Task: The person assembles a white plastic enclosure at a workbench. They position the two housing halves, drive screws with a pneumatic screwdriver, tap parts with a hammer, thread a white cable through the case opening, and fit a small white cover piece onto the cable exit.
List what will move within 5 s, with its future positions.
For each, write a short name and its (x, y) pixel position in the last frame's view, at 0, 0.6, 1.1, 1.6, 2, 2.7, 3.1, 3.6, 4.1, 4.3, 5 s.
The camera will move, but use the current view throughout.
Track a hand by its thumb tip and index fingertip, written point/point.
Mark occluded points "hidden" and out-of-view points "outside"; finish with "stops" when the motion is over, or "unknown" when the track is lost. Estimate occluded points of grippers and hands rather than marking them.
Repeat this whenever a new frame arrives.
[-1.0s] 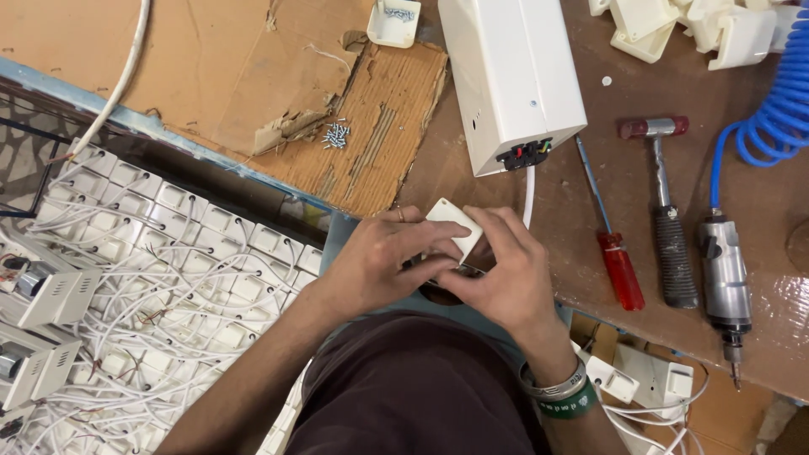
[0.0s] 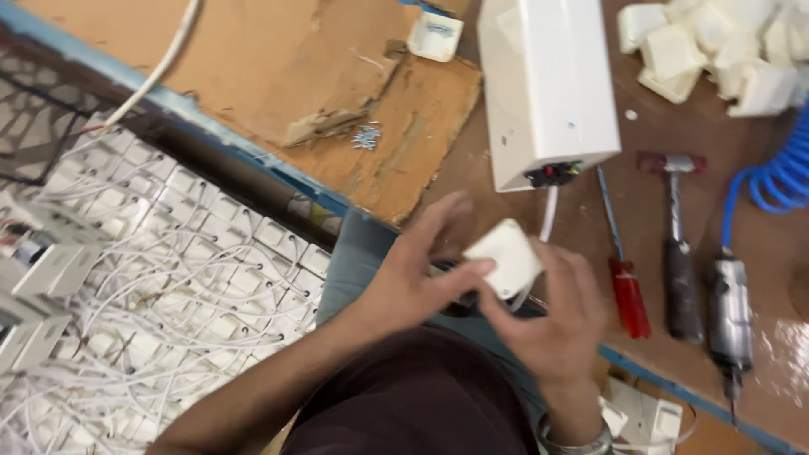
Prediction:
small white square plastic cover: (504, 258) (464, 254) (485, 258) (502, 268) (506, 247) (508, 227) (515, 226) (518, 226) (530, 215) (543, 200) (540, 191)
red-handled screwdriver: (619, 257) (619, 257) (619, 257) (619, 257) (609, 266) (570, 337) (575, 340) (580, 342) (569, 325) (578, 314) (579, 305)
left hand: (489, 275)/(475, 202) (466, 246)/(474, 229) (481, 255)/(487, 232) (478, 236)/(521, 271) (493, 234)/(512, 249) (503, 219)/(506, 231) (508, 222)/(502, 233) (510, 222)/(503, 234) (535, 223)/(522, 228) (551, 209)/(537, 215) (546, 202)/(525, 214)
right hand: (485, 281)/(530, 238) (453, 310)/(503, 226) (470, 296)/(516, 233) (489, 302)/(541, 249) (599, 295)/(626, 279) (579, 385)/(601, 357) (581, 384)/(609, 356) (584, 384)/(615, 356) (579, 374)/(578, 346) (590, 364)/(585, 336) (603, 356)/(589, 357)

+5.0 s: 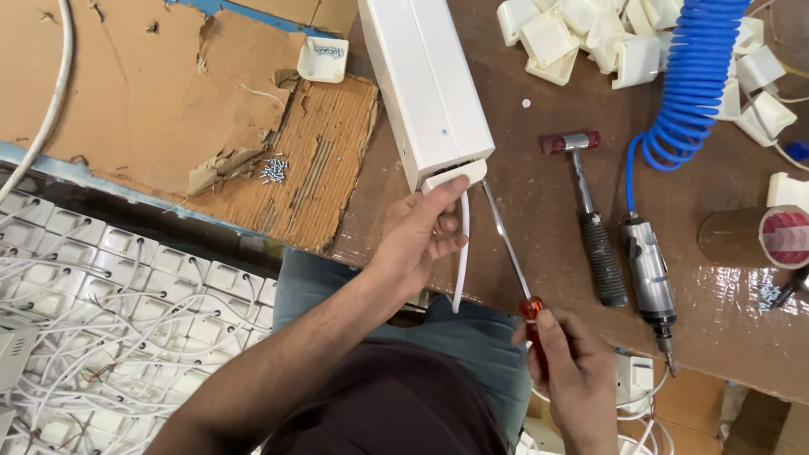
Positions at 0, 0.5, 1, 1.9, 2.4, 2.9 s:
small white square plastic cover: (455, 177) (454, 175) (447, 172) (456, 167) (475, 170) (475, 170)
red-handled screwdriver: (521, 278) (517, 288) (517, 284) (519, 281) (552, 218) (552, 218)
left hand: (462, 187)/(448, 201) (457, 182)/(447, 196) (450, 179)/(444, 193) (438, 186)/(439, 194) (373, 199)/(361, 197) (378, 197)/(371, 196)
right hand: (547, 323)/(538, 327) (533, 318)/(512, 310) (541, 303)/(512, 308) (536, 317)/(522, 306) (530, 264)/(548, 260) (533, 259)/(548, 259)

